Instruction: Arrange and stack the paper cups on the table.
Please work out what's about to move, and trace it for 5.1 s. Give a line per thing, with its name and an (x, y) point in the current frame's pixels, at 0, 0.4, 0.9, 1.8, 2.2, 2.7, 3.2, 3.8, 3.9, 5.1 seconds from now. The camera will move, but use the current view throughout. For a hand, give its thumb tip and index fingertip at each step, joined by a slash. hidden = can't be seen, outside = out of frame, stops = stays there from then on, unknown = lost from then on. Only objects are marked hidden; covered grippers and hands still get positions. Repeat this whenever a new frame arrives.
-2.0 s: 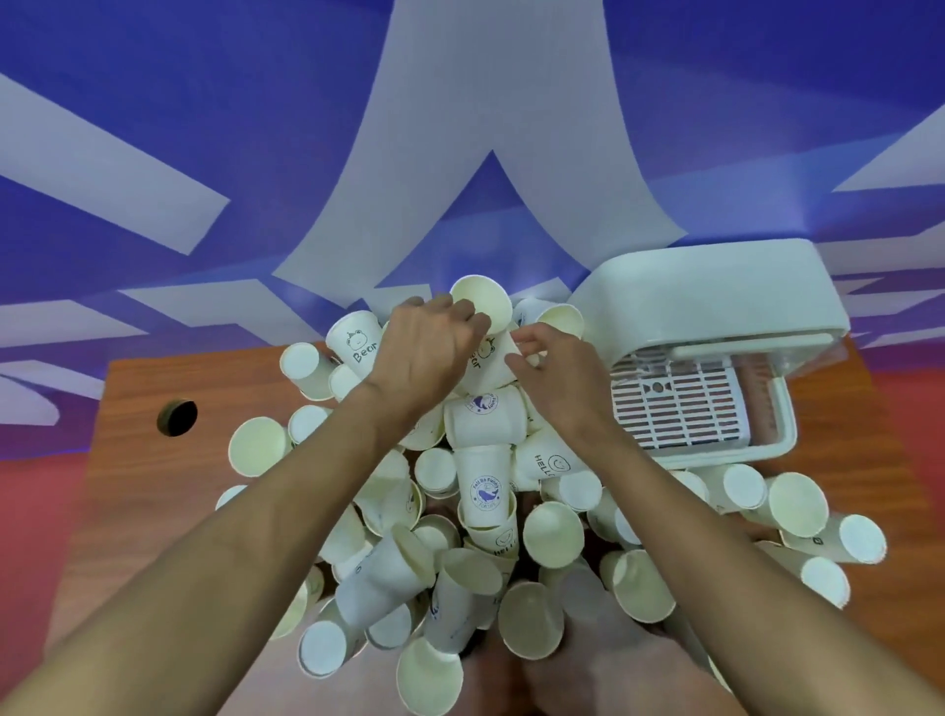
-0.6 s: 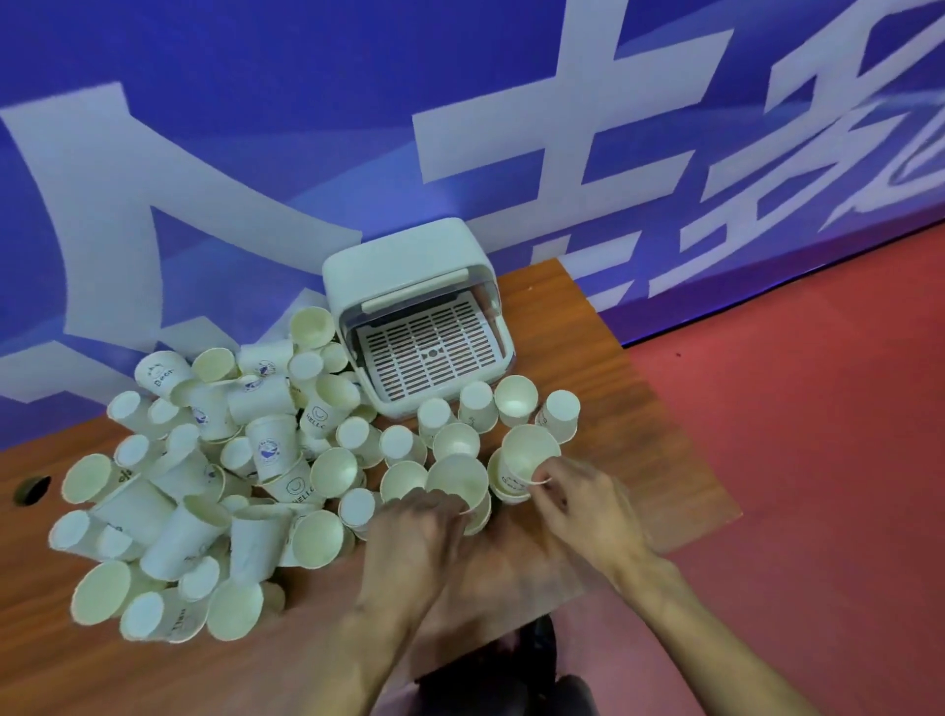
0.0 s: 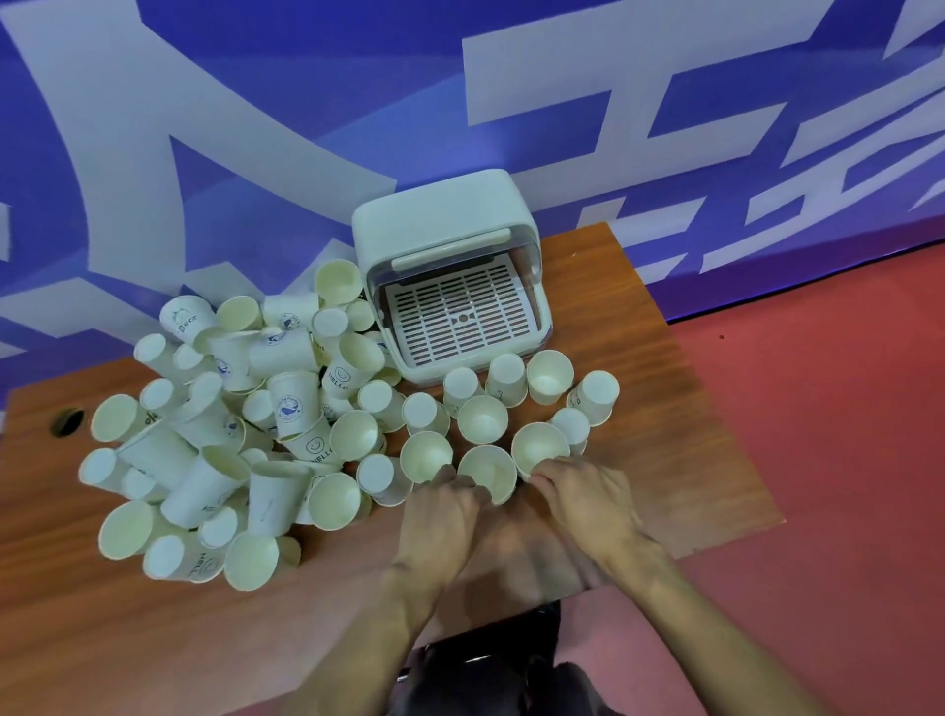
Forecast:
white paper cup: (425, 456) (425, 456) (428, 455) (422, 447) (423, 430) (478, 470) (484, 468) (474, 465) stops
white paper cup: (481, 419) (481, 419) (471, 417) (459, 418) (493, 406) (549, 439) (538, 447) (530, 442) stops
white HELLO paper cup: (382, 477) (382, 477) (382, 477) (382, 477) (382, 477) (382, 477) (382, 477) (382, 477) (382, 477) (382, 512)
left hand: (459, 538)/(461, 534) (472, 511)/(467, 493) (411, 518)/(414, 495) (407, 512)/(406, 498) (423, 479)/(415, 482) (472, 529)/(468, 530) (496, 496)/(484, 497) (481, 525)/(469, 523) (486, 521)/(476, 509) (338, 570)/(329, 562)
right hand: (534, 472)/(541, 481) (530, 476)/(536, 479) (471, 413)/(477, 418) (464, 422)/(478, 431) (519, 404)/(524, 406) (567, 473)/(570, 473) (544, 478)/(551, 488) (526, 469)/(522, 469) (521, 468)/(521, 467) (377, 530)/(382, 500)

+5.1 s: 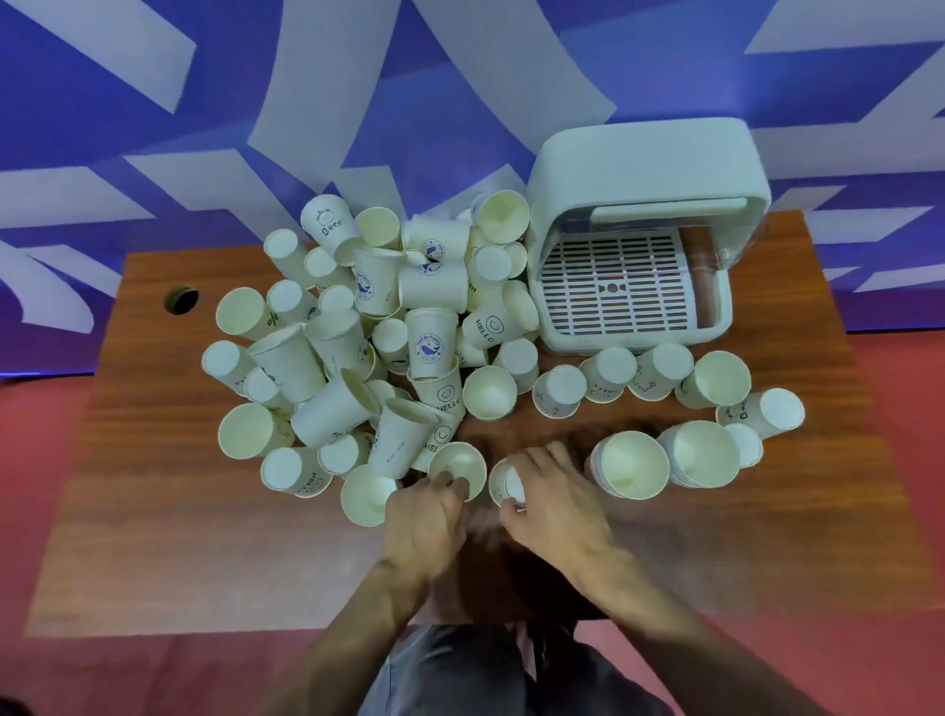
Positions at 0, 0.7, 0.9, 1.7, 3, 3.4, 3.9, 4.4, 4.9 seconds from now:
white paper cup: (458, 469) (465, 482) (477, 454) (664, 440) (626, 430) stops
white HELLO paper cup: (509, 483) (513, 532) (521, 507) (750, 443) (682, 410) stops
white paper cup: (402, 435) (402, 435) (402, 435) (402, 435) (402, 435) (402, 435) (406, 417) (411, 399) (425, 402)
left hand: (453, 528)/(449, 519) (474, 529)/(458, 534) (493, 490)/(476, 507) (689, 487)/(673, 491) (607, 469)/(618, 442) (508, 455)/(515, 445) (429, 440)/(422, 407) (400, 448)/(388, 438) (415, 435)/(397, 438)
right hand: (511, 503)/(515, 472) (510, 523)/(504, 492) (526, 507)/(522, 480) (784, 491)/(786, 483) (699, 450)/(691, 445) (697, 442)/(691, 437) (519, 412)/(514, 386) (490, 426)/(494, 401) (483, 429)/(495, 417)

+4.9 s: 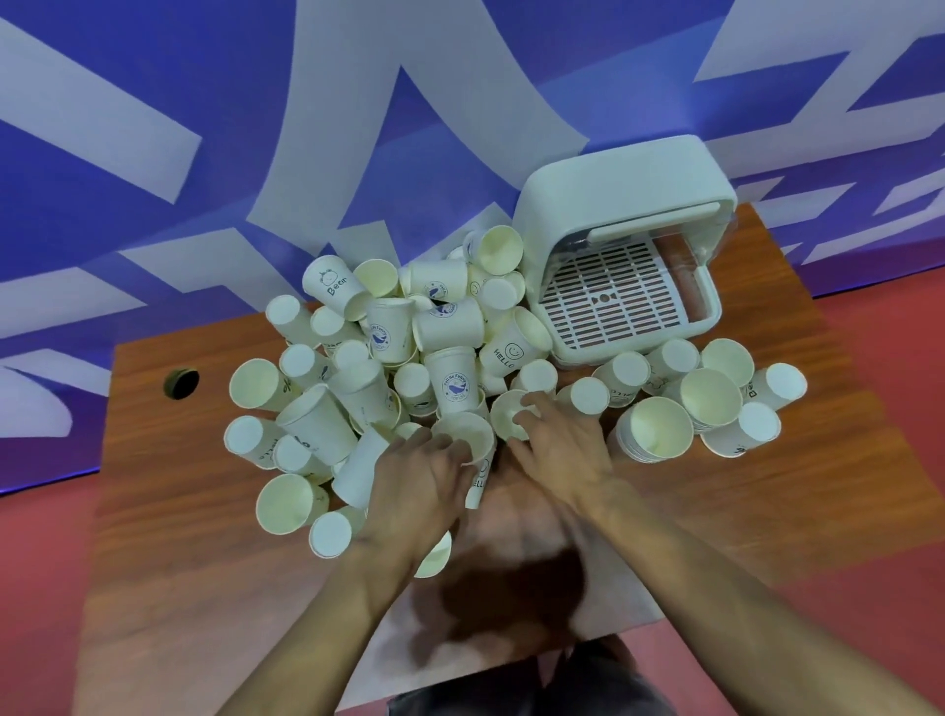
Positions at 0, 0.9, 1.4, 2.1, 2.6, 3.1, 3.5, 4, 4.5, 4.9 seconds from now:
white paper cup: (464, 438) (642, 363) (699, 400) (659, 427) (648, 429) stops
white paper cup: (514, 413) (730, 344) (757, 368) (705, 392) stops
blue-logo paper cup: (447, 325) (447, 325) (447, 325) (447, 325) (447, 325) (447, 325) (463, 316) (437, 284) (456, 297) (494, 346)
white HELLO paper cup: (498, 298) (498, 298) (498, 298) (498, 298) (498, 298) (498, 298) (496, 299) (489, 281) (521, 301) (553, 350)
left hand: (467, 472)/(452, 478) (665, 394)/(651, 400) (726, 427)/(701, 441) (671, 469)/(662, 473) (603, 407)/(598, 406) (468, 325)/(465, 276) (461, 322)/(470, 273) (434, 304)/(417, 270) (466, 313)/(451, 309) (506, 372)/(491, 374)
right hand: (523, 454)/(531, 439) (750, 380)/(741, 369) (782, 409)/(770, 404) (724, 428)/(724, 427) (687, 390)/(683, 382) (526, 320)/(526, 300) (491, 307)/(503, 275) (485, 284)/(496, 247) (523, 319)/(555, 246) (563, 369)/(567, 362)

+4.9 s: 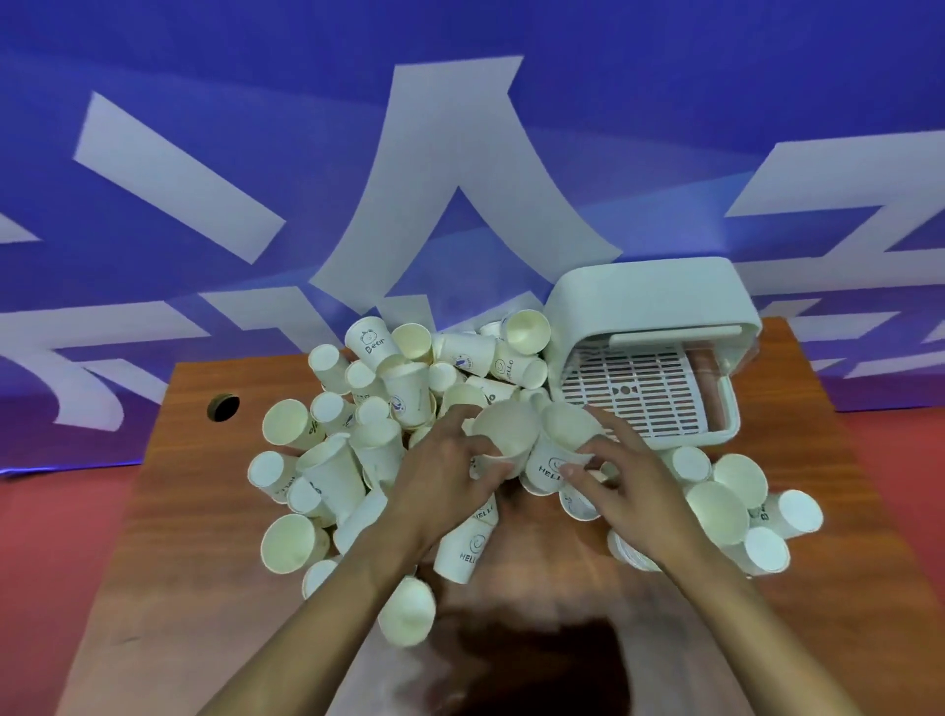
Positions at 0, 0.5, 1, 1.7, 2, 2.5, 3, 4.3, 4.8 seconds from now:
blue-logo paper cup: (503, 433) (525, 521) (524, 560) (530, 581) stops
white HELLO paper cup: (560, 444) (589, 533) (581, 558) (588, 565) (583, 574) stops
blue-logo paper cup: (466, 454) (466, 454) (466, 454) (466, 454) (466, 454) (466, 454) (478, 441) (524, 432) (530, 462)
white paper cup: hidden hidden hidden hidden hidden hidden hidden (574, 487) (606, 495)
white HELLO paper cup: (525, 426) (525, 426) (525, 426) (525, 426) (525, 426) (525, 426) (525, 396) (533, 410) (533, 410)
left hand: (509, 463)/(496, 460) (538, 549)/(519, 532) (538, 627)/(524, 617) (545, 611)/(527, 594) (484, 525)/(482, 515) (467, 425)/(467, 408) (478, 429)/(467, 426) (516, 427)/(504, 428) (533, 485)/(526, 482)
right hand: (563, 469)/(569, 463) (577, 588)/(591, 581) (610, 665)/(596, 635) (606, 648)/(594, 622) (534, 514)/(530, 508) (488, 455)/(491, 428) (462, 444)/(494, 397) (565, 496)/(584, 457) (602, 533)/(600, 527)

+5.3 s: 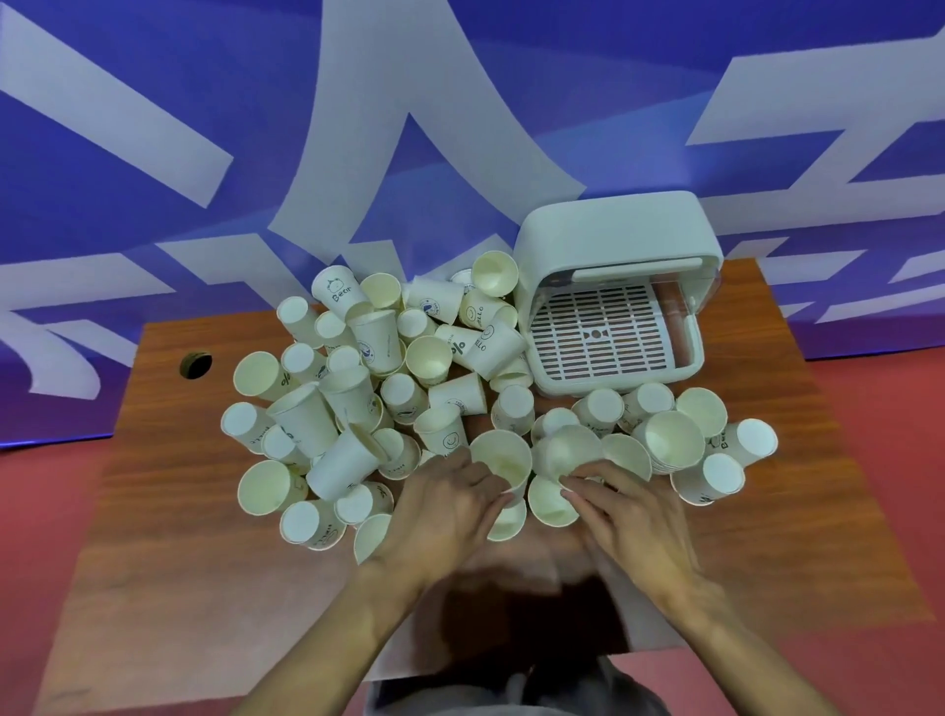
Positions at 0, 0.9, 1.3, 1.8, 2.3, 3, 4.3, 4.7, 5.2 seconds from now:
blue-logo paper cup: (501, 458) (503, 508) (505, 498) (505, 498) (505, 498) (505, 498) hidden hidden hidden
white paper cup: (565, 453) (555, 493) (555, 487) (555, 487) (555, 487) (555, 487) hidden hidden hidden
white HELLO paper cup: (442, 431) (442, 431) (442, 431) (447, 422) (441, 416) (492, 440) (504, 490) (503, 481) (505, 491)
white HELLO paper cup: (495, 350) (495, 350) (495, 350) (491, 339) (487, 338) (562, 430) (559, 476) stops
left hand: (509, 489)/(496, 494) (505, 550)/(486, 558) (508, 536)/(498, 523) (453, 417)/(441, 396) (450, 408)/(435, 417) (501, 462)/(494, 470) (506, 514)/(499, 528) (510, 502)/(498, 517) (483, 435)/(480, 430)
right hand: (571, 491)/(564, 483) (561, 531)/(553, 524) (545, 515)/(542, 502) (509, 360)/(519, 326) (502, 343)/(505, 341) (576, 470)/(569, 454) (555, 509)/(550, 503) (547, 490)/(547, 496) (520, 428)/(520, 434)

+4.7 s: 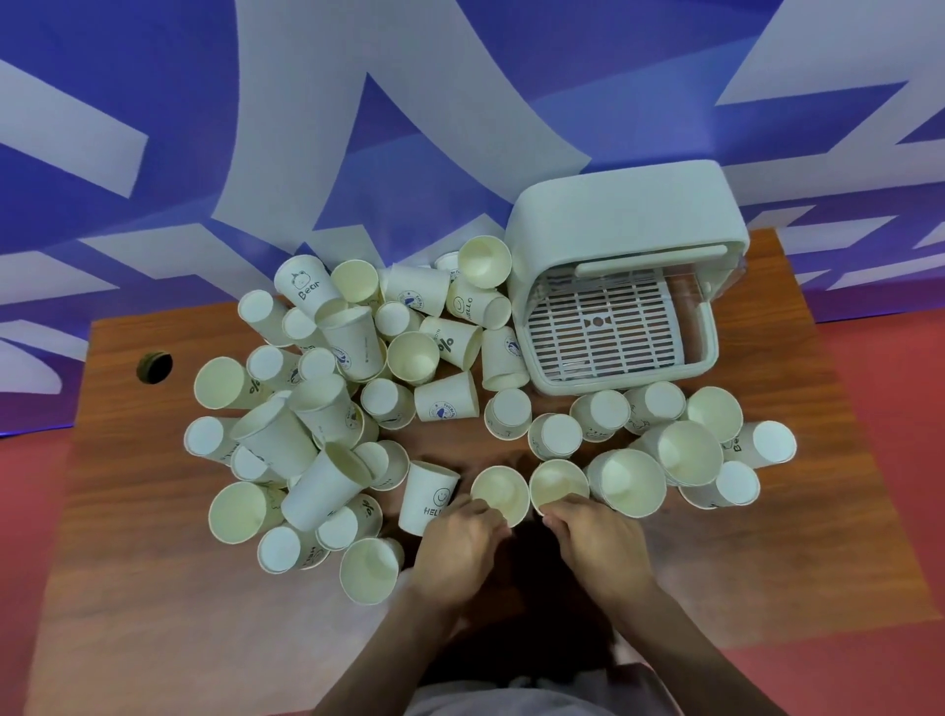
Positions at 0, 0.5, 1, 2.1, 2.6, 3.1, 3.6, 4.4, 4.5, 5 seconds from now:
white paper cup: (412, 357) (412, 357) (413, 356) (486, 442) (490, 484) (495, 495) stops
blue-logo paper cup: (483, 261) (483, 261) (483, 258) (568, 420) (573, 479) (559, 484) stops
left hand: (506, 524)/(494, 538) (476, 460)/(472, 452) (403, 382)/(404, 382) (488, 484)/(481, 485) (493, 531)/(483, 540) (482, 559)/(480, 555) (503, 549)/(493, 545) (445, 411)/(468, 386) (442, 411)/(464, 386) (428, 431)/(433, 411)
right hand: (547, 511)/(547, 514) (517, 455)/(518, 459) (493, 309)/(479, 286) (591, 459)/(587, 445) (593, 522)/(591, 522) (578, 543)/(580, 545) (584, 532)/(564, 528) (496, 369)/(503, 355) (491, 372)/(498, 357) (483, 364)/(495, 349)

